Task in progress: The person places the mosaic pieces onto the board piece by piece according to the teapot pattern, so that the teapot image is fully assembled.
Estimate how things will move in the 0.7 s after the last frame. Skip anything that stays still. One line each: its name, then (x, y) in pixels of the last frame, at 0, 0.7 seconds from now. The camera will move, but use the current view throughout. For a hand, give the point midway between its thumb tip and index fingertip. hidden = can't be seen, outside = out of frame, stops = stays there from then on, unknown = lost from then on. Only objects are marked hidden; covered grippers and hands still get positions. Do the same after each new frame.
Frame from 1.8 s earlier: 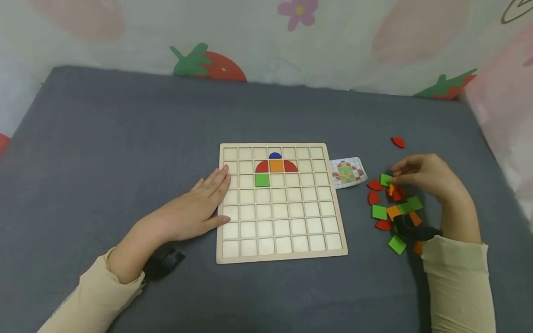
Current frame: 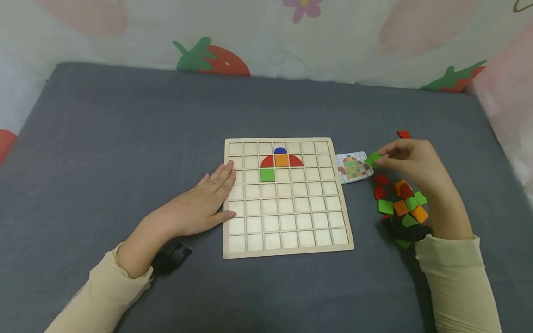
green square tile: (372, 160) (329, 165)
right hand: (365, 159) (325, 165)

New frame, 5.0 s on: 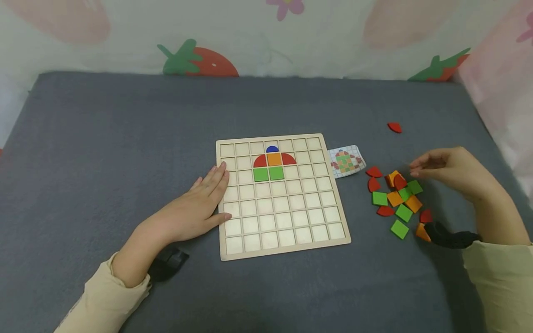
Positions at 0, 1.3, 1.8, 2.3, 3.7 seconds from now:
right hand: (395, 170) (398, 185) stops

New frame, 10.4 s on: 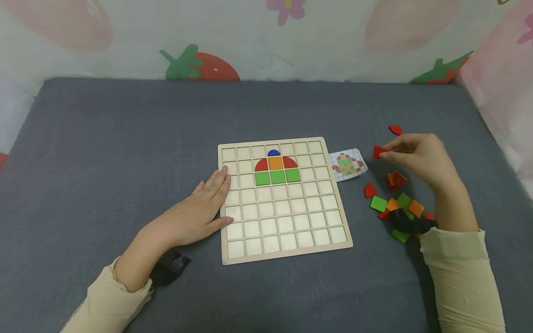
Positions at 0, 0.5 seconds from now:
red quarter-circle tile: (379, 152) (346, 152)
right hand: (370, 155) (340, 153)

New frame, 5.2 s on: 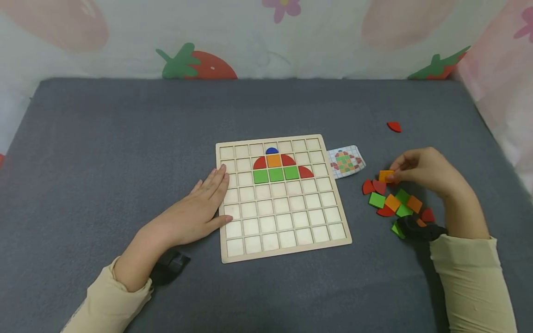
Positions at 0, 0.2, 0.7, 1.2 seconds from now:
orange square tile: hidden (386, 170) (370, 159) (343, 149)

